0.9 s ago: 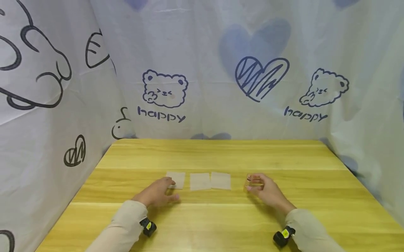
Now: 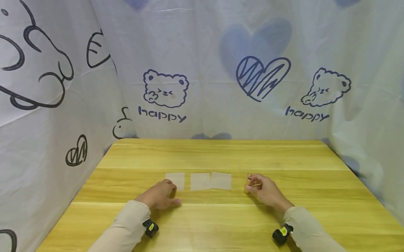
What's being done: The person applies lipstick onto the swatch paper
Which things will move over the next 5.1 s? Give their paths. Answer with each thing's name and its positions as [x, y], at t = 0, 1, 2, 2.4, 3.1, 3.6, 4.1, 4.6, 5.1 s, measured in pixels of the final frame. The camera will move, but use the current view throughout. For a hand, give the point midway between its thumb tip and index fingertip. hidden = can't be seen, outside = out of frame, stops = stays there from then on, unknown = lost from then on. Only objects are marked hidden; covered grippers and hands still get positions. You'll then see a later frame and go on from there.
red lipstick tube: [248, 187] [245, 180] [232, 184] [227, 188] [223, 187] [223, 190] [223, 190] [223, 189] [228, 185]
clear lipstick cap: [250, 178] [242, 174] [225, 182] [219, 186] [212, 190] [212, 191] [212, 191] [212, 191] [203, 189]
left hand: [179, 192] [184, 186] [205, 186] [209, 185] [213, 188] [212, 190] [212, 190] [212, 191] [203, 188]
right hand: [243, 182] [238, 176] [225, 182] [220, 183] [217, 185] [216, 188] [217, 187] [218, 188] [226, 183]

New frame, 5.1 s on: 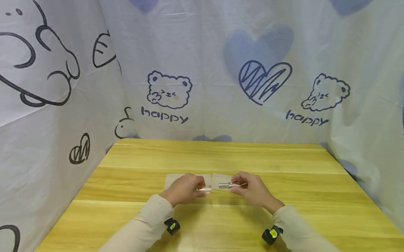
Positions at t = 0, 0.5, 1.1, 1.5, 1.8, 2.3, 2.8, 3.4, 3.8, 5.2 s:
red lipstick tube: [230, 185] [239, 183] [239, 185] [238, 184] [238, 185] [238, 185] [236, 184] [231, 181] [226, 180] [222, 180]
clear lipstick cap: [205, 189] [201, 188] [203, 191] [203, 195] [203, 197] [201, 199] [200, 200] hidden hidden hidden
left hand: [205, 189] [202, 187] [205, 191] [202, 195] [201, 197] [200, 199] [203, 200] [213, 185] [218, 182] [216, 171]
right hand: [227, 184] [236, 181] [236, 183] [235, 183] [235, 183] [235, 184] [233, 184] [229, 180] [225, 179] [220, 181]

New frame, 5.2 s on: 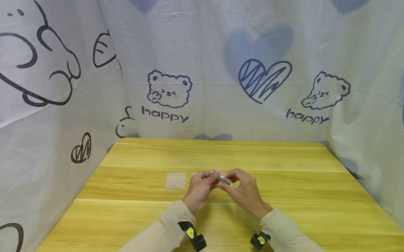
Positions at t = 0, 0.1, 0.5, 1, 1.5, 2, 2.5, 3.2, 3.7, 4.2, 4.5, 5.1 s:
red lipstick tube: [222, 178] [222, 178] [222, 177] [221, 176] [221, 176] [221, 176] [219, 174] [219, 174] [219, 173] [220, 170] [217, 167] [210, 167]
left hand: [216, 170] [217, 169] [216, 169] [216, 168] [216, 167] [216, 169] [214, 168] [215, 167] [215, 169] [200, 169] [191, 169] [177, 166]
right hand: [220, 179] [220, 178] [221, 177] [221, 175] [223, 173] [223, 174] [219, 175] [221, 176] [221, 175] [221, 170] [219, 167] [211, 165]

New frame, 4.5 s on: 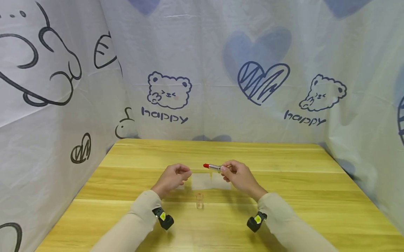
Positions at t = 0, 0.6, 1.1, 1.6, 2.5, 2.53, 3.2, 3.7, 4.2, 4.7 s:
red lipstick tube: [217, 167] [209, 168] [206, 169] [202, 170] [194, 170] [194, 170] [187, 172] [184, 172] stops
left hand: [191, 170] [177, 167] [174, 167] [174, 175] [173, 180] [173, 180] [171, 180] stops
right hand: [218, 167] [210, 165] [207, 166] [204, 167] [194, 166] [194, 166] [188, 168] [184, 169] stops

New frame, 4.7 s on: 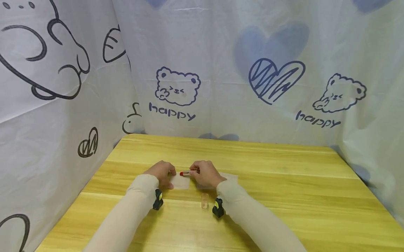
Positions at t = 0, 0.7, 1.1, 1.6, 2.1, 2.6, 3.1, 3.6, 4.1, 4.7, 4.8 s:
red lipstick tube: [189, 173] [188, 175] [188, 177] [187, 179] [187, 181] [188, 177] [194, 175] [202, 172] [209, 170] [215, 170] [216, 170]
left hand: [175, 179] [175, 178] [175, 178] [175, 178] [175, 178] [175, 178] [175, 178] [175, 178] [176, 179] [193, 172] [197, 174]
right hand: [189, 168] [187, 171] [187, 172] [186, 175] [186, 177] [189, 173] [194, 171] [201, 168] [208, 166] [214, 166] [215, 166]

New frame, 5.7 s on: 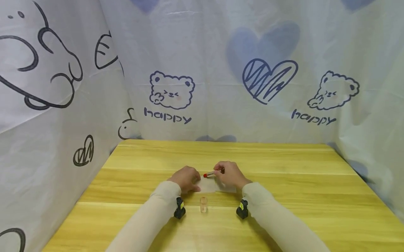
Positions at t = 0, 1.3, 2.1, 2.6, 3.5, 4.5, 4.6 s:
red lipstick tube: [213, 173] [212, 176] [212, 184] [214, 182] [232, 174] stops
left hand: [200, 182] [199, 182] [199, 182] [199, 182] [216, 179] [219, 183] [219, 183]
right hand: [212, 169] [210, 172] [211, 179] [213, 176] [229, 170] stops

